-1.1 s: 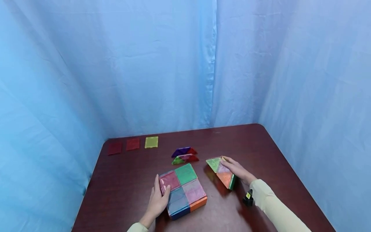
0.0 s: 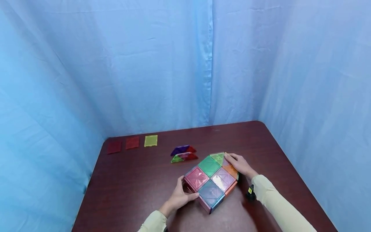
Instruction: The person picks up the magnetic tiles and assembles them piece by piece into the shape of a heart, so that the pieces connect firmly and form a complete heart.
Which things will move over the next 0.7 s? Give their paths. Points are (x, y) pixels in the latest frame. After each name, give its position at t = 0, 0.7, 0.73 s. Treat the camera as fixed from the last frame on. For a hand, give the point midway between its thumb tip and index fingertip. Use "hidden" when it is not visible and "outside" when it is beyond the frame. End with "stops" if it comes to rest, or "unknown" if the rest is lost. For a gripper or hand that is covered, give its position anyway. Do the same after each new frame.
green and orange trapezoid tile panel: (225, 164) (254, 143) (254, 143)
multicolored square box of magnetic tiles: (210, 182) (239, 164) (239, 163)
left hand: (195, 182) (227, 162) (227, 162)
right hand: (228, 154) (242, 147) (242, 147)

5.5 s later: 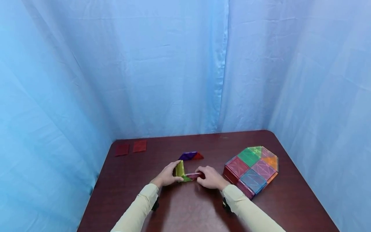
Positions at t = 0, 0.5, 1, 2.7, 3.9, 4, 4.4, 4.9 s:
red square magnetic tile: (140, 146) (140, 146) (140, 146) (142, 145) (164, 166) (166, 166) (171, 156) (193, 166)
left hand: (185, 169) (185, 168) (185, 168) (149, 154) (166, 165) (167, 165) (175, 154) (196, 163)
right hand: (199, 173) (197, 152) (199, 156) (202, 161) stops

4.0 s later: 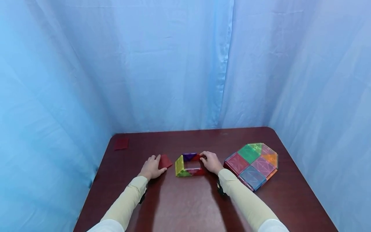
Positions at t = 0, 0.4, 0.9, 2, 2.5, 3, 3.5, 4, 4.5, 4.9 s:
red square magnetic tile: (165, 162) (171, 152) (193, 162) (184, 163) (183, 163) (183, 163) (183, 163) (183, 163) (183, 163) hidden
red square magnetic tile: (122, 143) (122, 143) (122, 143) (122, 143) (122, 142) (126, 144) (153, 161) (154, 163) (176, 148) (194, 162)
left hand: (166, 160) (175, 150) (196, 159) (186, 162) (140, 146) (136, 150) (160, 166) (154, 163) (177, 147) (196, 156)

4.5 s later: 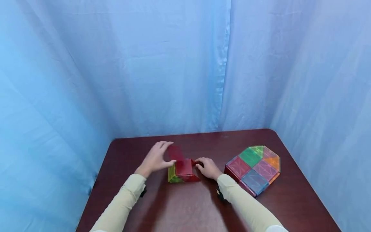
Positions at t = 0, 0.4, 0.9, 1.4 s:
red square magnetic tile: (176, 153) (195, 167) (196, 172) hidden
left hand: (177, 152) (196, 161) (198, 167) unknown
right hand: (198, 162) (202, 159) (204, 156) unknown

